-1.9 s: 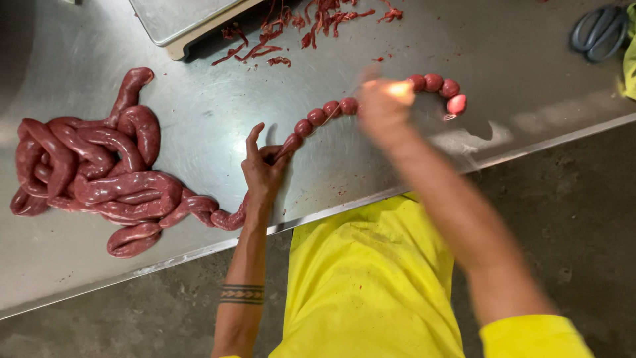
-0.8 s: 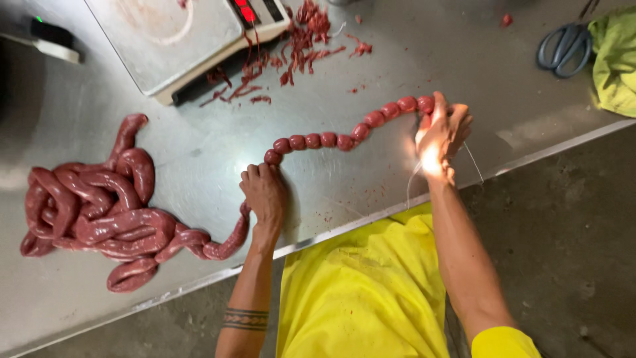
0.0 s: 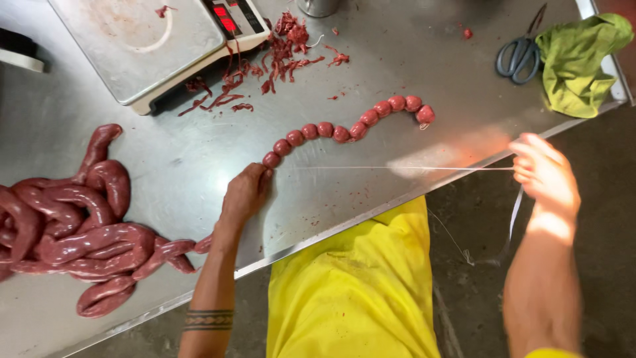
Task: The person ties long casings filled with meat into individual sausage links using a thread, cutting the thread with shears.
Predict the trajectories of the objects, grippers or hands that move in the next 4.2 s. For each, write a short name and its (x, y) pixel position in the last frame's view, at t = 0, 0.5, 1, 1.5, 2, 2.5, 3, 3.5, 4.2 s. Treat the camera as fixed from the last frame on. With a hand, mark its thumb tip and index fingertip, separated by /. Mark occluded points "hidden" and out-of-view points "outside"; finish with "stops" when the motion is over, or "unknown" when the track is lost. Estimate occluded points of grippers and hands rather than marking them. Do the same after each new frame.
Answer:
chain of tied sausage links: (356, 131) (340, 136) (334, 142) (339, 152) (338, 141) (335, 141) (328, 144) (319, 171) (326, 161)
long meat-filled casing: (89, 242) (82, 242) (78, 238) (90, 240) (87, 234) (95, 240) (88, 250) (106, 266) (137, 252)
white thread: (437, 168) (326, 213) (430, 206) (350, 219) (386, 268) (406, 242) (429, 251) (443, 273) (455, 297)
left hand: (269, 171)/(266, 172) (252, 166)/(255, 172) (247, 189)/(250, 176) (269, 205)/(261, 177) (298, 212)/(287, 175) (283, 187)/(280, 166) (278, 191)/(274, 175) (250, 171)/(239, 162) (235, 176)/(241, 173)
right hand: (518, 160)/(527, 146) (419, 264)/(412, 238) (560, 227)/(577, 210) (285, 254)/(268, 219) (430, 290)/(422, 292) (464, 273)/(455, 272) (463, 278)/(453, 271) (488, 300)/(484, 302) (482, 347)/(475, 342)

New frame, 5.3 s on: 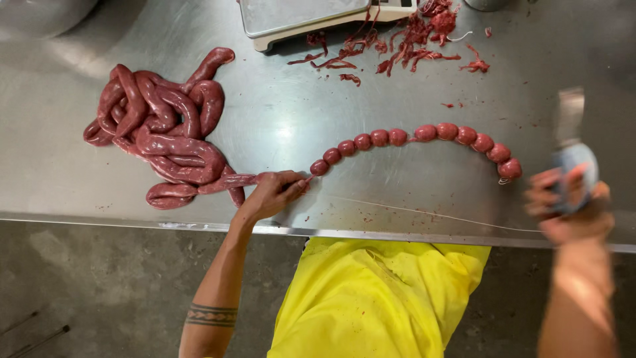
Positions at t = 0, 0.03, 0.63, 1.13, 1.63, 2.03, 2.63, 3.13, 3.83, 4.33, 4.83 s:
chain of tied sausage links: (412, 135) (413, 135) (423, 141) (407, 165) outside outside hidden hidden hidden hidden hidden
long meat-filled casing: (174, 147) (175, 147) (182, 135) (190, 174) (190, 174) (181, 177) (184, 149) (219, 125) (275, 147) (276, 150) (262, 137)
blue-gray handled shears: (532, 178) (520, 179) (482, 183) hidden hidden hidden outside stops
white thread: (427, 213) (427, 213) (427, 213) (427, 213) (427, 213) (427, 213) (579, 235) (594, 170) (530, 227) (564, 231) (502, 251)
left hand: (303, 182)/(304, 182) (303, 182)/(304, 184) (328, 186)/(313, 160) (386, 169)/(397, 150) (87, 32)/(67, 9) (277, 199)/(272, 189) (435, 152)/(456, 120) (336, 154)/(317, 156) (453, 213)/(479, 206) (480, 189)/(468, 185) (460, 205)/(450, 204)

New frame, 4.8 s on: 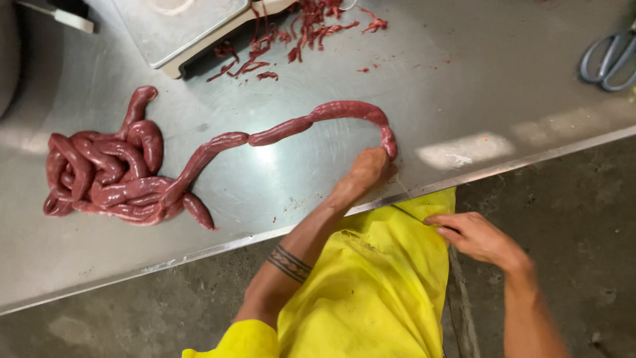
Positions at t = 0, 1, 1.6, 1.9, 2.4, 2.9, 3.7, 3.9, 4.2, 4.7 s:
long meat-filled casing: (149, 191) (131, 197) (133, 196) (130, 199) (132, 196) (131, 198) (154, 188) (169, 179) (157, 179) (129, 187)
blue-gray handled shears: (612, 56) (612, 56) (612, 56) (612, 56) (612, 56) (612, 56) (612, 56) (612, 56) (571, 47) (349, 197)
white thread: (409, 197) (380, 177) (397, 201) (412, 178) (360, 204) (379, 201) (453, 210) (528, 207) (467, 200) (356, 188)
left hand: (388, 165)/(381, 169) (362, 173)/(358, 163) (353, 164)/(348, 171) (348, 175)/(348, 176) (336, 206)/(347, 191) (349, 184)/(345, 177) (339, 184)/(343, 182) (334, 190)/(330, 176) (331, 185)/(327, 182) (321, 185)/(319, 189)
right hand: (441, 227)/(433, 213) (407, 180)/(398, 153) (437, 218)/(426, 206) (458, 194)/(442, 190) (382, 219)/(372, 206) (393, 221)/(390, 194) (485, 210)/(478, 201) (573, 183)/(573, 176) (558, 59)/(587, 59) (408, 219)/(382, 228)

